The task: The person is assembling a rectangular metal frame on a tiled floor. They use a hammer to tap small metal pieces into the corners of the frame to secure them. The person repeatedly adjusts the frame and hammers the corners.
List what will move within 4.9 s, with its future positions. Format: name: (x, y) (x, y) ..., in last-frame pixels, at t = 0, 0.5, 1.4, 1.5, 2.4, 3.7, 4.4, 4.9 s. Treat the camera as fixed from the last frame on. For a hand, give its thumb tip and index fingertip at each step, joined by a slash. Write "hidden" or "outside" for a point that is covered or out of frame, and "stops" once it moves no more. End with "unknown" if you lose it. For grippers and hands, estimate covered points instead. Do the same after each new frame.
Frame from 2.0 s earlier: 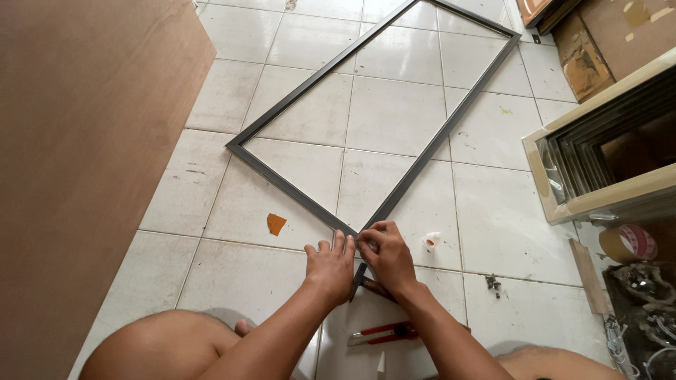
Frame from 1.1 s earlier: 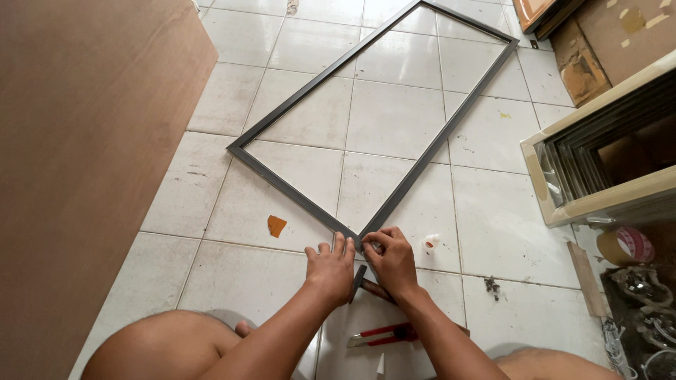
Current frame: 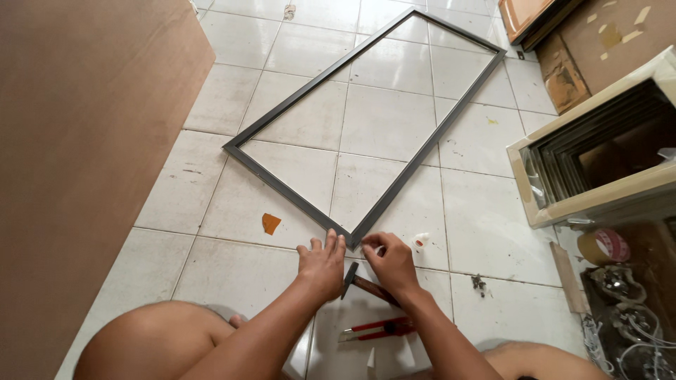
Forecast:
small hammer with wooden handle: (370, 287) (382, 255) (369, 244) (368, 246) (367, 248) (365, 256) (358, 300) (351, 292)
left hand: (339, 283)/(339, 240) (327, 278)/(334, 242) (328, 285)/(353, 250) (328, 284)/(352, 249) (325, 298)/(354, 251) (325, 289)/(354, 248) (341, 245)/(340, 235) (326, 210)/(311, 219)
right hand: (362, 247)/(361, 242) (378, 264)/(383, 256) (375, 258)/(369, 226) (374, 259)/(368, 229) (373, 257)/(365, 228) (365, 258)/(360, 234) (346, 289)/(364, 281) (327, 231)/(335, 220)

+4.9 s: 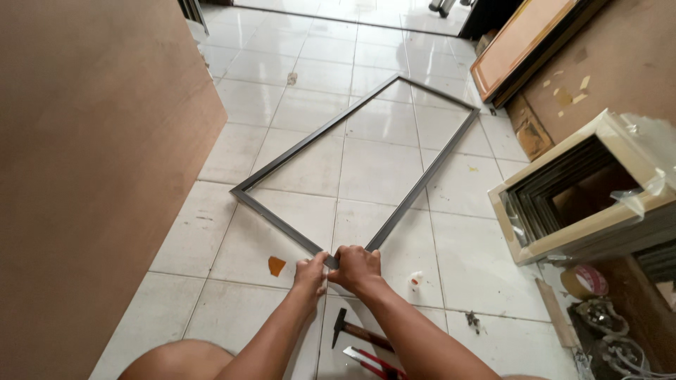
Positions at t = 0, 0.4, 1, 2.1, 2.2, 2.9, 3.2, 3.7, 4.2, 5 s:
dark grey rectangular frame: (359, 167) (341, 125) outside outside outside outside (374, 110) (364, 187) (338, 162) (335, 169)
left hand: (330, 253)/(315, 262) (296, 177)/(288, 175) (370, 2)/outside (352, 113)/(335, 103) (322, 85)/(338, 93) (248, 14)/(279, 44) (280, 126)/(298, 145) (297, 196)/(309, 205) (298, 198)/(310, 201) (346, 285)/(352, 278)
right hand: (330, 273)/(337, 262) (337, 218)/(337, 182) outside outside outside (524, 111)/(539, 107) (487, 169)/(493, 175) (458, 215)/(466, 221) (392, 213)/(400, 209) (380, 265)/(380, 265)

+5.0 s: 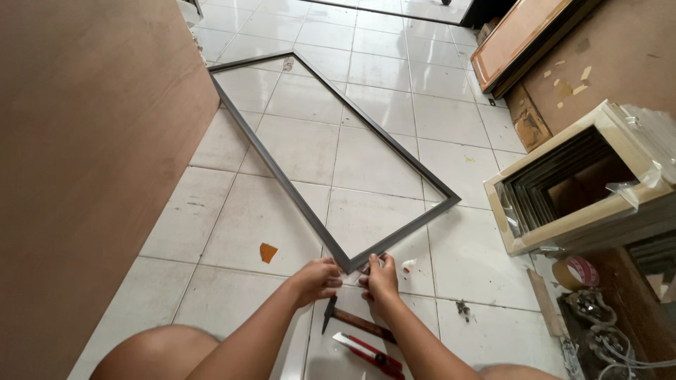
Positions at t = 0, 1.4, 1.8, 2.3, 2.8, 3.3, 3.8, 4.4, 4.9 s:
small metal corner nail: hidden hidden (440, 321) (342, 279) (345, 263) (345, 268) stops
left hand: (338, 276)/(344, 268) (450, 354)/(454, 326) (406, 339)/(415, 320) (324, 292)/(328, 271) (330, 303)/(333, 270) (330, 306)/(333, 270) (329, 308)/(338, 278) (330, 307)/(338, 276) (317, 298)/(325, 268)
right hand: (373, 255)/(373, 255) (465, 322)/(482, 326) (443, 321)/(436, 321) (343, 276)/(348, 279) (349, 266)/(343, 259) (346, 272)/(347, 257) (347, 268)/(346, 266) (354, 265)/(356, 258) (353, 322)/(356, 319)

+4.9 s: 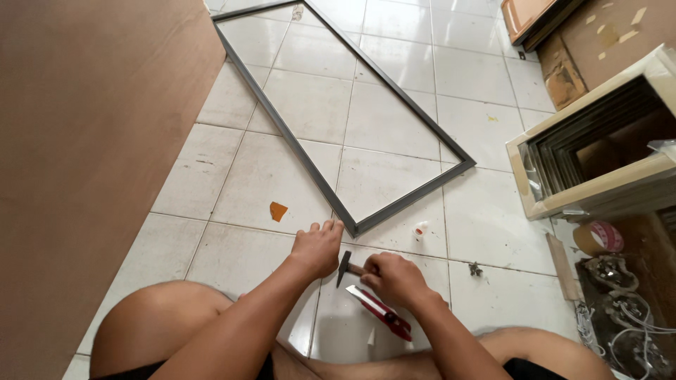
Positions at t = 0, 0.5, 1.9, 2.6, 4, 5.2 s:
small hammer with wooden handle: (362, 272) (378, 226) (370, 227) (368, 235) (369, 268) (369, 268)
small metal corner nail: hidden hidden hidden hidden (494, 263) (375, 242)
left hand: (330, 255)/(338, 226) (338, 264)/(354, 240) (326, 259)/(356, 237) (326, 258)/(357, 236) (384, 279)/(411, 261) (343, 259)/(348, 229)
right hand: (366, 278)/(369, 275) (385, 245)/(381, 216) (378, 244)/(367, 213) (377, 252)/(364, 221) (500, 263)/(497, 258) (379, 241)/(376, 241)

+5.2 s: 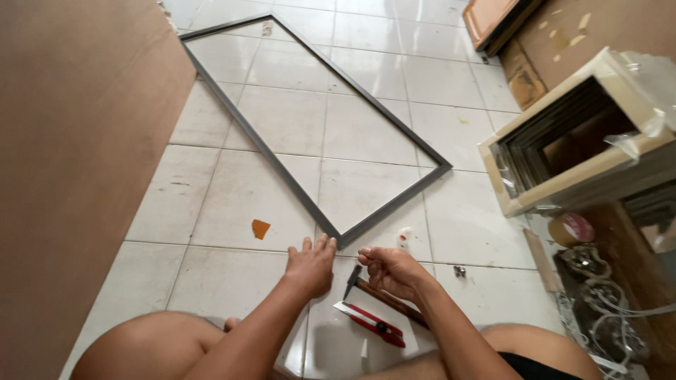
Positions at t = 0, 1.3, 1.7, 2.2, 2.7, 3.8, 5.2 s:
small hammer with wooden handle: (387, 300) (387, 300) (387, 300) (387, 300) (373, 290) (382, 285) (382, 286)
small metal corner nail: (359, 254) (340, 241) stops
left hand: (329, 274)/(332, 243) (319, 275)/(329, 247) (318, 275)/(328, 244) (319, 274)/(329, 240) (319, 273)/(330, 239) (315, 270)/(331, 241) (315, 270)/(329, 242)
right hand: (364, 253)/(360, 254) (343, 244)/(339, 238) (346, 248)/(343, 234) (343, 244)/(340, 238) (353, 275)/(365, 264) (351, 285)/(359, 280) (344, 244)/(342, 242)

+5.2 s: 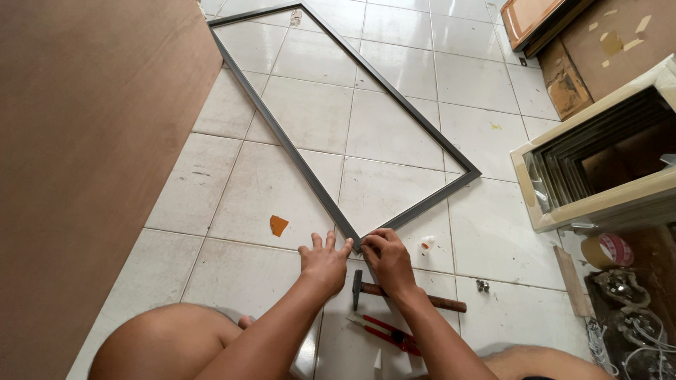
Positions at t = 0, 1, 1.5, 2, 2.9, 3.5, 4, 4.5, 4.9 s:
small hammer with wooden handle: (401, 294) (403, 288) (390, 260) (387, 247) (391, 247) (389, 242) (381, 251) stops
left hand: (333, 272)/(349, 244) (330, 274)/(351, 239) (328, 276)/(351, 240) (328, 274)/(352, 238) (342, 284)/(363, 249) (334, 287)/(364, 250) stops
right hand: (364, 248)/(362, 245) (390, 296)/(394, 287) (396, 272)/(385, 240) (400, 269)/(390, 235) (403, 268)/(393, 236) (399, 262)/(392, 231) (397, 271)/(380, 242) (404, 273)/(381, 237) (403, 272)/(378, 240)

